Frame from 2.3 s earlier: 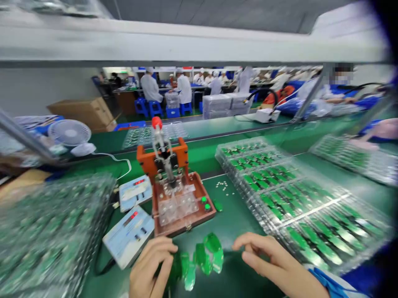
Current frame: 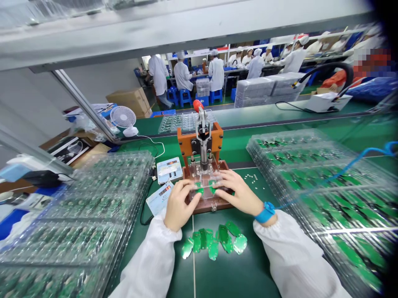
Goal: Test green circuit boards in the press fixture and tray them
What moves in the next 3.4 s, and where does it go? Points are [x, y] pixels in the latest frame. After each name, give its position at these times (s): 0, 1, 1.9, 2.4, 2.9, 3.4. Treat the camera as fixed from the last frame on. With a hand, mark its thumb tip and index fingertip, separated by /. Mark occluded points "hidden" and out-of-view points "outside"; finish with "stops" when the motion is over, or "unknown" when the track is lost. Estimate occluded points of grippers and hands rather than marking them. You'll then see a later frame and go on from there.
red-handled press lever: [198, 106] [209, 146] [209, 164] [207, 162] stops
left hand: [197, 192]/[197, 192] [227, 230]/[229, 223] [226, 223]/[229, 221] [175, 200]/[175, 175] [176, 205]/[176, 174] [169, 207]/[169, 175]
right hand: [217, 188]/[217, 187] [212, 147]/[190, 136] [206, 185]/[200, 170] [202, 187]/[199, 168] stops

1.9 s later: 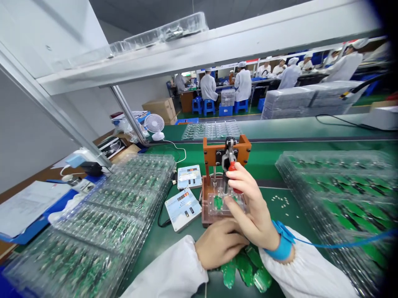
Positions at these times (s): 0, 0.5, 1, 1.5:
left hand: [248, 246]/[251, 245] [192, 208]/[194, 181] [193, 213]/[195, 181] [186, 214]/[188, 181]

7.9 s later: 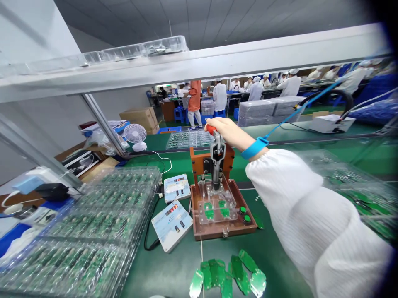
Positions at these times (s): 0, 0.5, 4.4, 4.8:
right hand: [207, 117]/[208, 129] [237, 162]/[238, 154] outside [244, 270]/[239, 263]

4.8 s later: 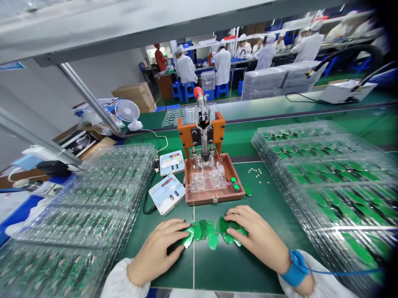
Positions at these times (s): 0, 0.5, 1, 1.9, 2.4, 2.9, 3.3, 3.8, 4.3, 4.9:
red-handled press lever: [198, 93] [198, 93] [198, 93] [198, 93] [198, 93] [198, 122] [205, 151] [207, 153] stops
green circuit board: [188, 238] [189, 236] [192, 213] [200, 182] stops
green circuit board: [224, 227] [225, 227] [227, 204] [213, 180] [209, 179] [209, 179] [209, 179] [209, 179] [209, 179] hidden
left hand: [180, 244]/[190, 237] [180, 243]/[191, 238] [188, 218]/[194, 213] [199, 186]/[201, 182] [224, 219]/[230, 214] [224, 219]/[228, 215] [226, 219]/[228, 215] [226, 218]/[228, 215] [220, 212]/[225, 211] [177, 192]/[175, 169]
right hand: [229, 227]/[225, 223] [224, 235]/[219, 223] [229, 207]/[226, 197] [216, 184]/[213, 180] [221, 86]/[218, 81] [207, 114]/[182, 107] [210, 166]/[197, 155] [205, 167]/[199, 151] [207, 168]/[198, 149] [206, 167]/[200, 147]

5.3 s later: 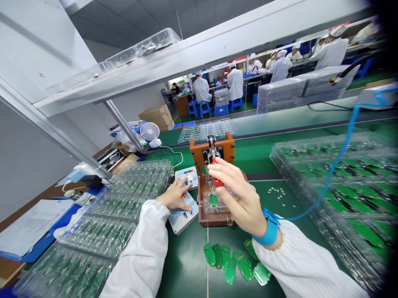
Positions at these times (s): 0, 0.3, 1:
left hand: [193, 213]/[192, 184] [190, 212]/[188, 182] [184, 218]/[187, 185]

